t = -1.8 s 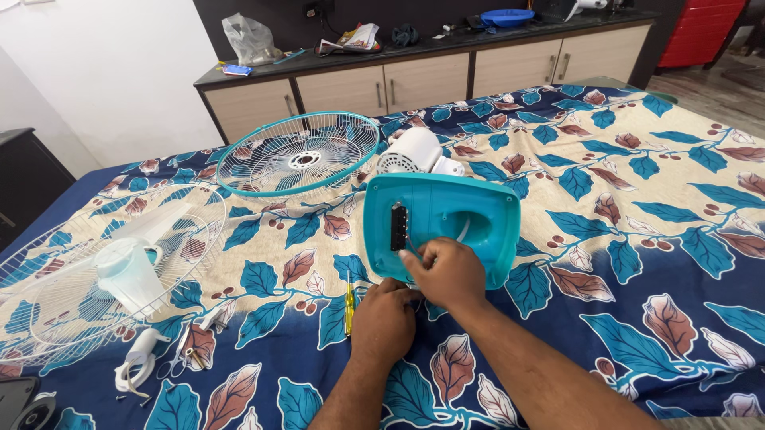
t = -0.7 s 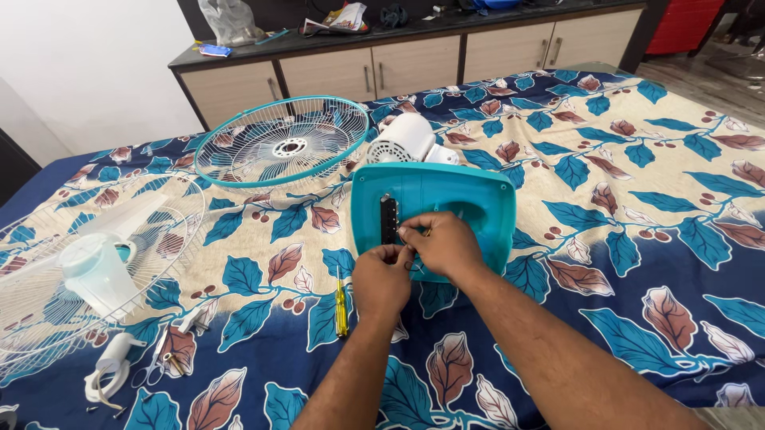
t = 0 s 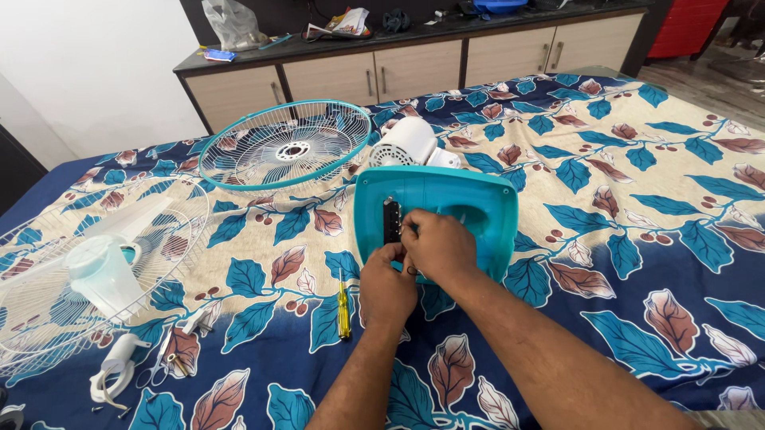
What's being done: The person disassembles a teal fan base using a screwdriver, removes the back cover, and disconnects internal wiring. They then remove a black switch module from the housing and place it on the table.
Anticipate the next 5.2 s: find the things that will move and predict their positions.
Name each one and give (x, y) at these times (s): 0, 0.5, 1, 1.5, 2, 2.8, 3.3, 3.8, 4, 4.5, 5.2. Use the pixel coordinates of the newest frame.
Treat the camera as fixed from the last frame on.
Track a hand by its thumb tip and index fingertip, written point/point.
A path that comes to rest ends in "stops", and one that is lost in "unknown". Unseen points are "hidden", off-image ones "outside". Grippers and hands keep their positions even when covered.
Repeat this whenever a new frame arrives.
white-sleeved wire bundle: (410, 256) (420, 258) (453, 247) (447, 256) (416, 259) (410, 263) (411, 263) (412, 265) (416, 263) (441, 260) (439, 263)
left hand: (413, 256)/(406, 251) (418, 274)/(412, 275) (403, 288)/(398, 269) (403, 278)/(405, 247) (410, 286)/(402, 245) (413, 279)/(405, 245) (416, 282)/(409, 247) (421, 284)/(415, 253) (416, 275)/(413, 259) (406, 267)/(405, 267) (422, 315)/(402, 309)
right hand: (406, 230)/(405, 227) (414, 234)/(417, 226) (419, 275)/(418, 261) (426, 272)/(434, 254) (407, 238)/(406, 231) (406, 238)/(404, 236) (405, 238)/(407, 236) (409, 237)/(410, 233) (413, 238)/(410, 234) (447, 263)/(452, 270) (417, 290)/(431, 291)

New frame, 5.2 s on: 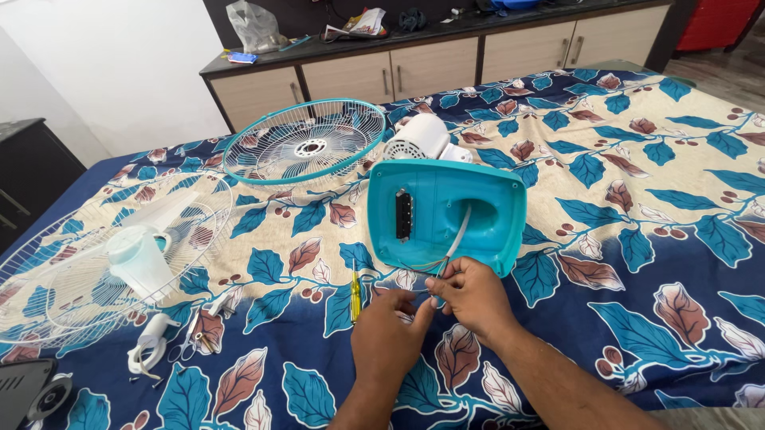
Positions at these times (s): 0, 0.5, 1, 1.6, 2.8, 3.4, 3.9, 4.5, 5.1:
white-sleeved wire bundle: (449, 254) (464, 252) (455, 255) (455, 255) (464, 254) stops
left hand: (431, 302)/(412, 297) (427, 307)/(419, 316) (419, 297)/(401, 285) (419, 299)/(414, 301) (429, 283)/(410, 247) (432, 281)/(428, 284) (428, 277)/(428, 275) (431, 282)/(426, 269) (430, 278)/(427, 281)
right hand: (428, 280)/(441, 282) (443, 273)/(453, 269) (440, 280)/(447, 271) (435, 281)/(450, 274) (442, 279)/(455, 257) (444, 272)/(442, 277) (449, 262)/(451, 279) stops

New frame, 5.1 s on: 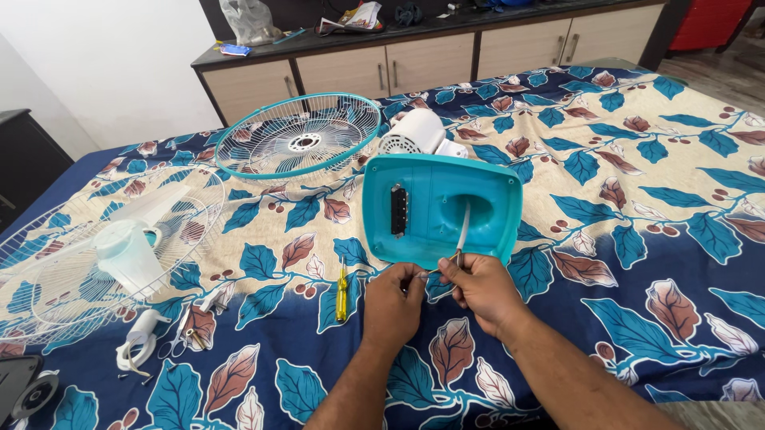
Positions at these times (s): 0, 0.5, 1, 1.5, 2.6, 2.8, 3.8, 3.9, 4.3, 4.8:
left hand: (424, 275)/(421, 277) (424, 276)/(416, 260) (424, 275)/(421, 272) (422, 273)/(422, 276) (414, 268)/(413, 275) (410, 263)/(403, 283) (429, 277)/(418, 278) (434, 281)/(428, 279) (425, 273)/(424, 281) (430, 275)/(424, 280)

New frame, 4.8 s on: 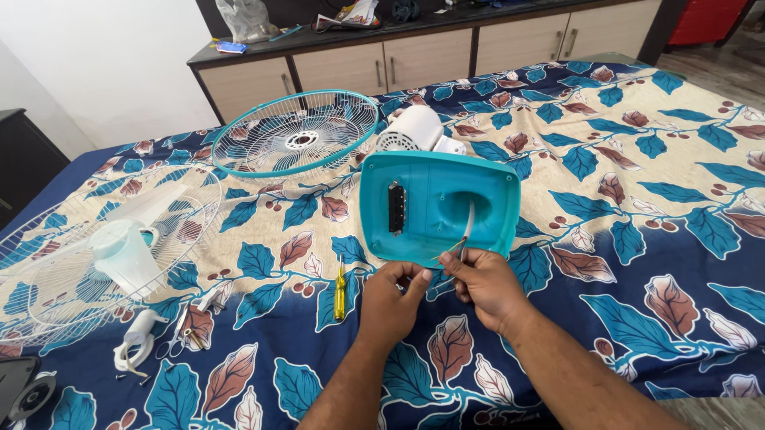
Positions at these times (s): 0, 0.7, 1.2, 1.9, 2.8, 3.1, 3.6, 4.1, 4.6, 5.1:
white-sleeved wire bundle: (463, 242) (476, 242) (471, 242) (474, 243) (481, 245) (480, 243) (477, 245) (484, 247) (491, 248) (491, 248)
left hand: (428, 272)/(421, 278) (412, 267)/(408, 270) (407, 264)/(406, 271) (420, 271)/(419, 275) (400, 262)/(402, 272) (424, 272)/(428, 273) (423, 272)/(420, 276) (421, 272)/(417, 278) (414, 270)/(404, 260) (292, 280)/(286, 280)
right hand: (445, 255)/(447, 270) (453, 250)/(453, 262) (448, 252)/(448, 266) (448, 254)/(448, 264) (453, 251)/(454, 263) (453, 251)/(453, 262) (450, 251)/(450, 264) (473, 260)/(477, 281) (427, 294)/(442, 267) (342, 332)/(327, 296)

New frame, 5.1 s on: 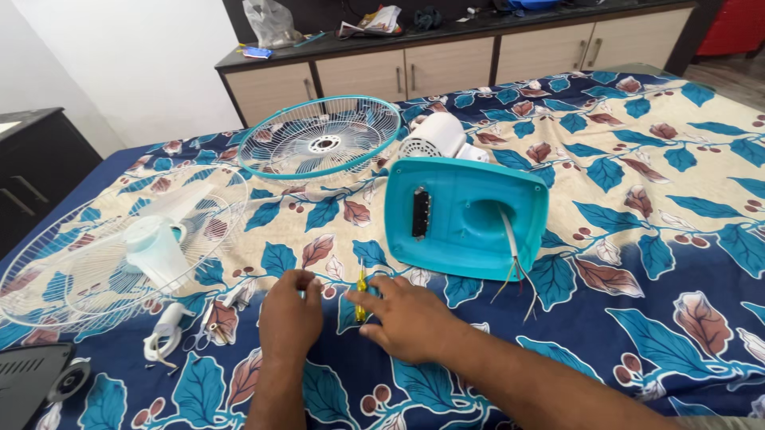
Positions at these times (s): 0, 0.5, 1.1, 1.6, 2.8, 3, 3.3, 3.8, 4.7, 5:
teal fan base with white motor: (466, 219) (466, 219) (466, 219) (466, 219) (461, 213) (457, 212) (457, 213) (479, 223) (491, 222) (491, 222)
yellow screwdriver: (361, 294) (378, 275) (412, 231) (410, 233) (410, 216) (407, 206) (396, 194) (391, 212) (471, 246) (470, 242)
white-sleeved wire bundle: (515, 256) (515, 256) (515, 256) (515, 256) (513, 254) (511, 255) (513, 255) (539, 253) (554, 259) (554, 259)
left hand: (317, 280)/(310, 280) (312, 284)/(305, 287) (413, 288)/(401, 258) (410, 285)/(396, 257) (397, 251)/(398, 230) (403, 227)/(396, 212) (388, 201)/(374, 207) (355, 206)/(373, 230) (462, 274)/(448, 273) (428, 265)/(399, 236)
right hand: (364, 333)/(350, 296) (383, 295)/(386, 274) (416, 239)/(408, 230) (412, 240)/(405, 232) (512, 225)/(526, 198) (513, 228)/(522, 202) (511, 228)/(521, 203) (531, 224)/(535, 201) (472, 249)/(451, 251) (465, 264)/(459, 252)

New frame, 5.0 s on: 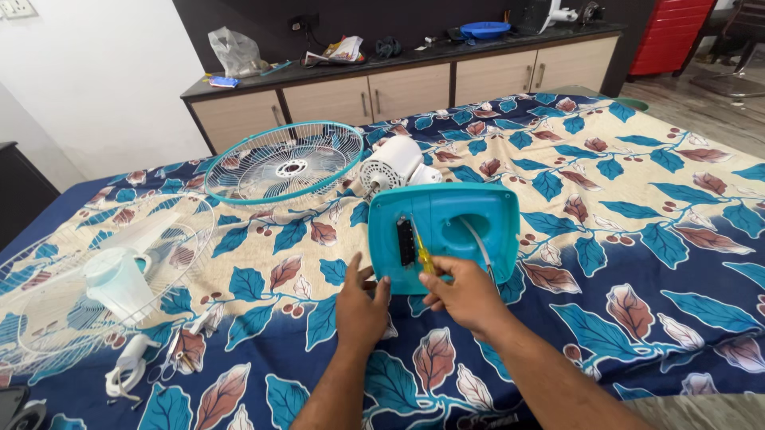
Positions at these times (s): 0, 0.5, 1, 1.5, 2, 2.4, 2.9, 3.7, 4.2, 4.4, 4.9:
yellow screwdriver: (424, 256) (420, 252) (425, 252) (421, 251) (408, 256) (407, 256) (394, 262) (389, 258) (391, 254) (397, 251) (390, 248)
left hand: (389, 279)/(361, 254) (382, 276)/(378, 254) (381, 276)/(376, 252) (380, 280)/(376, 256) (381, 280)/(377, 257) (382, 271)/(367, 251) (405, 292)/(358, 251) (396, 289)/(356, 250) (365, 256)/(342, 225) (370, 253)/(348, 224) (398, 275)/(389, 260)
right hand: (421, 276)/(417, 265) (419, 272)/(425, 237) (423, 261)/(424, 238) (433, 241)/(404, 260) (409, 238)/(399, 251) (414, 237)/(404, 255) (399, 242)/(391, 258) (399, 259)/(380, 265) (396, 254)/(388, 262) (401, 246)/(397, 256) (404, 239)/(379, 256)

